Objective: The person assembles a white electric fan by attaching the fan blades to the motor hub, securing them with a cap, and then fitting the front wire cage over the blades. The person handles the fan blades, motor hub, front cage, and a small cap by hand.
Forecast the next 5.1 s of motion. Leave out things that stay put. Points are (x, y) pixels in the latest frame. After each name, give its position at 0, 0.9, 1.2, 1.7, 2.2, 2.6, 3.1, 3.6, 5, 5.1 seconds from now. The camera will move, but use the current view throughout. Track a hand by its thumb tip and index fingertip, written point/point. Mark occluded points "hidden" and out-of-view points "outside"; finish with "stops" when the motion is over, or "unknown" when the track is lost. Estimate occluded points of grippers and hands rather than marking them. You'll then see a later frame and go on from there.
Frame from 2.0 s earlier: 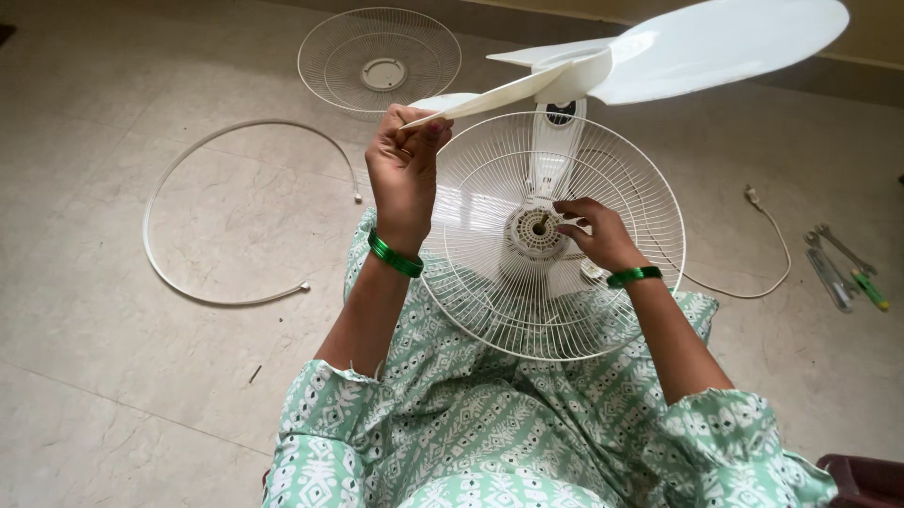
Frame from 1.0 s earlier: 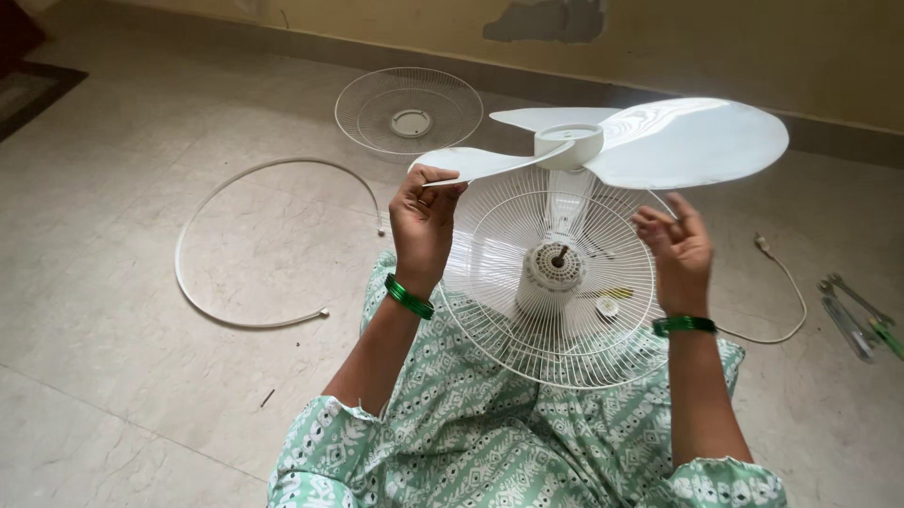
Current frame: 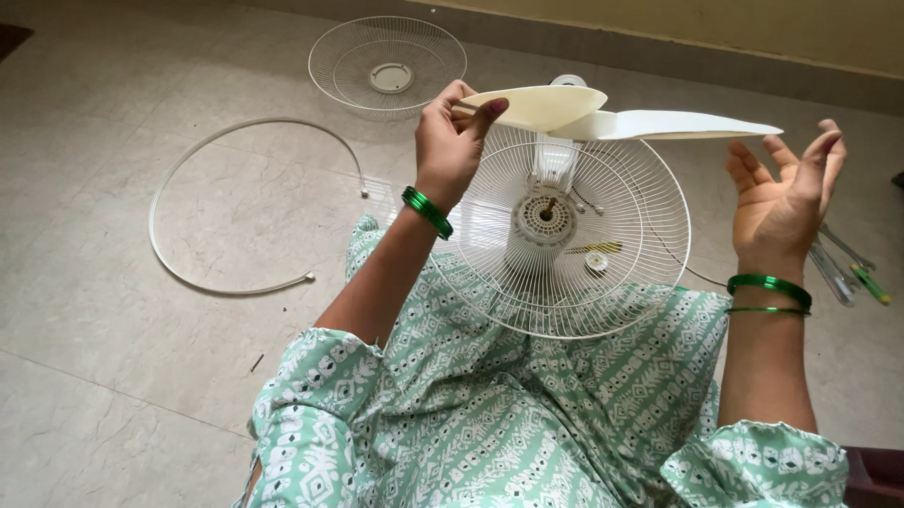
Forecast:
white three-blade fan propeller: (586, 124) (602, 125) (604, 132) (582, 154) (583, 178) (576, 190) (571, 193) (568, 202) (554, 216) (553, 216)
left hand: (504, 101)/(483, 118) (593, 77)/(587, 60) (605, 75)/(598, 62) (470, 119)/(481, 126) (457, 159)/(469, 159) (453, 183)/(464, 169) (446, 201)/(442, 176) (466, 205)/(465, 181) (540, 235)/(551, 166) (543, 236)/(547, 168)
right hand: (835, 143)/(828, 124) (758, 146)/(740, 148) (751, 156)/(733, 157) (734, 197)/(725, 201) (711, 236)/(704, 226) (695, 248)/(694, 238) (674, 263)/(678, 249) (668, 275)/(688, 251) (576, 214)/(569, 196) (564, 214)/(561, 200)

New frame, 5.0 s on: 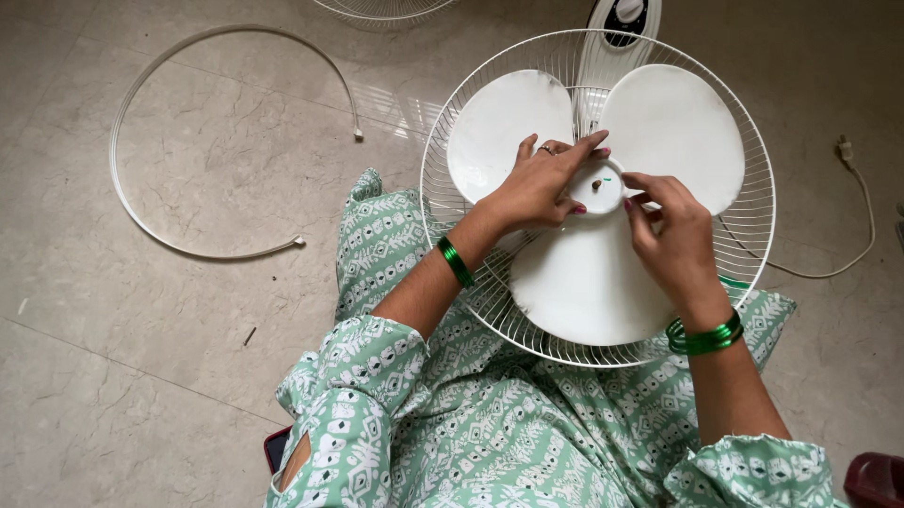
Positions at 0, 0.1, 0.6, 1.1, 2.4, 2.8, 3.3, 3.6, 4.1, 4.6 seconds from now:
left hand: (577, 215)/(604, 127) (581, 216)/(597, 127) (597, 222)/(591, 135) (584, 224)/(612, 150) (592, 196)/(600, 190) (579, 199)/(585, 181) (602, 201)/(615, 177) unknown
right hand: (629, 202)/(624, 177) (614, 198)/(612, 179) (603, 194)/(608, 185) (667, 213)/(682, 187) (692, 241)/(699, 231) (680, 245)/(692, 221) (655, 272)/(652, 235) (676, 266)/(675, 231) (779, 272)/(778, 249) (767, 229)/(771, 207)

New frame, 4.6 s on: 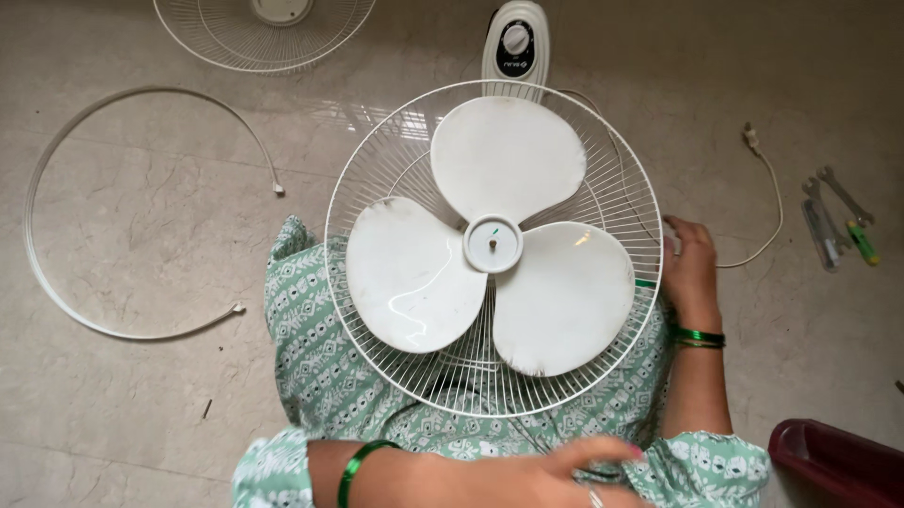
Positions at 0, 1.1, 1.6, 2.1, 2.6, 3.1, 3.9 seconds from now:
small white blade cap: hidden (645, 256) (723, 263) (575, 253) (539, 225) (506, 229) (508, 231)
smartphone in red case: outside outside outside outside outside outside (278, 487)
right hand: (667, 236)/(668, 215) (650, 269)/(643, 241) (692, 269)/(735, 241) (566, 267)/(579, 229) (551, 245)/(517, 209) (525, 250)/(491, 209) (521, 246)/(505, 210)

